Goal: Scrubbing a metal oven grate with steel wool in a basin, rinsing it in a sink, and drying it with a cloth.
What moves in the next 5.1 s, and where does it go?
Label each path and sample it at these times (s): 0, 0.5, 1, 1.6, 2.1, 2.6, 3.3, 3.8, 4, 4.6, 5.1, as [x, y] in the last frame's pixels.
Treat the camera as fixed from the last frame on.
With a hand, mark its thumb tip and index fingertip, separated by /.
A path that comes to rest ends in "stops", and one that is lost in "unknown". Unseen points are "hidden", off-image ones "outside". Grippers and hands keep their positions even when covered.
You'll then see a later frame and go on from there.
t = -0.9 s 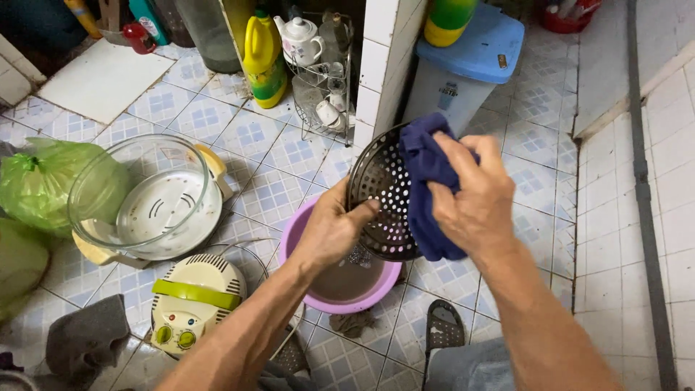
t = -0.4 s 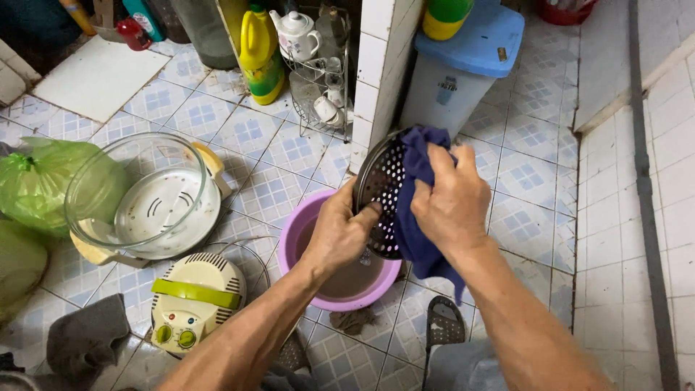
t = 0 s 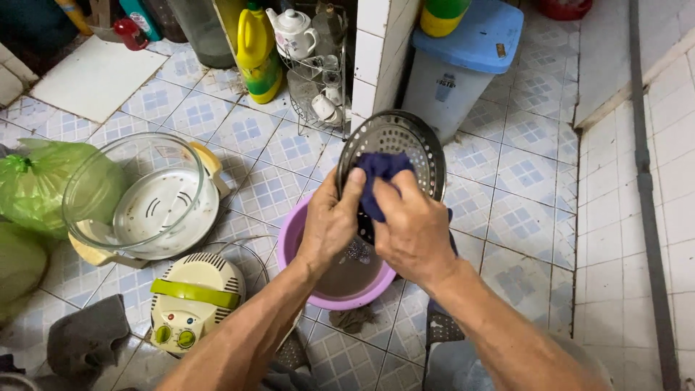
round perforated metal tray: [392, 174] [385, 163] [370, 160] [386, 159] [376, 155] [378, 159] [380, 155] [374, 158] [369, 140] [365, 173] [390, 213]
dark blue cloth: [382, 185] [372, 183] [407, 235] [406, 191] [413, 196] [415, 201] [370, 195] [426, 273] [362, 259] [402, 223] [438, 223]
left hand: [357, 169]/[369, 170] [339, 154]/[357, 173] [334, 162]/[346, 159] [348, 165]/[360, 158] [323, 145]/[351, 152] [327, 158]/[349, 160] [329, 152]/[350, 163] [314, 138]/[337, 141] [311, 142]/[329, 140] [312, 156]/[325, 173] [360, 245]/[369, 234]
right hand: [377, 207]/[372, 189] [375, 204]/[356, 182] [399, 195]/[408, 173] [411, 158]/[416, 129] [429, 160]/[426, 129] [430, 163]/[424, 133] [374, 213]/[353, 200] [402, 242]/[376, 230] [363, 233]/[341, 204] [426, 219]/[389, 206] [437, 197]/[437, 172]

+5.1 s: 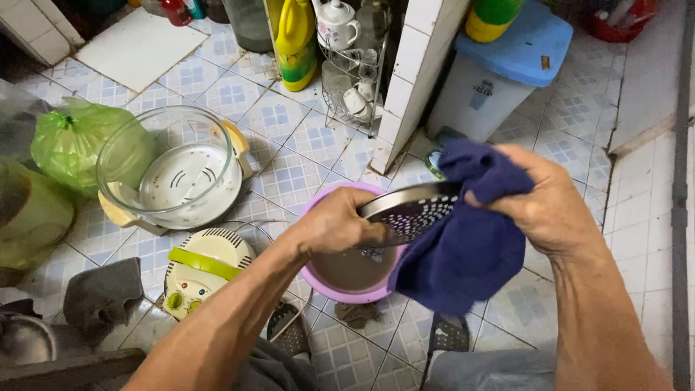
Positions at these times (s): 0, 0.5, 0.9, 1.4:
round perforated metal tray: [418, 212] [406, 206] [427, 183] [402, 213]
dark blue cloth: [467, 228] [436, 206] [465, 208] [448, 198]
left hand: [384, 240]/[394, 231] [407, 230]/[405, 226] [423, 214]/[410, 214] [409, 234]/[407, 227]
right hand: [469, 202]/[472, 177] [432, 175]/[442, 151] [481, 139]/[491, 139] [433, 184]/[442, 147]

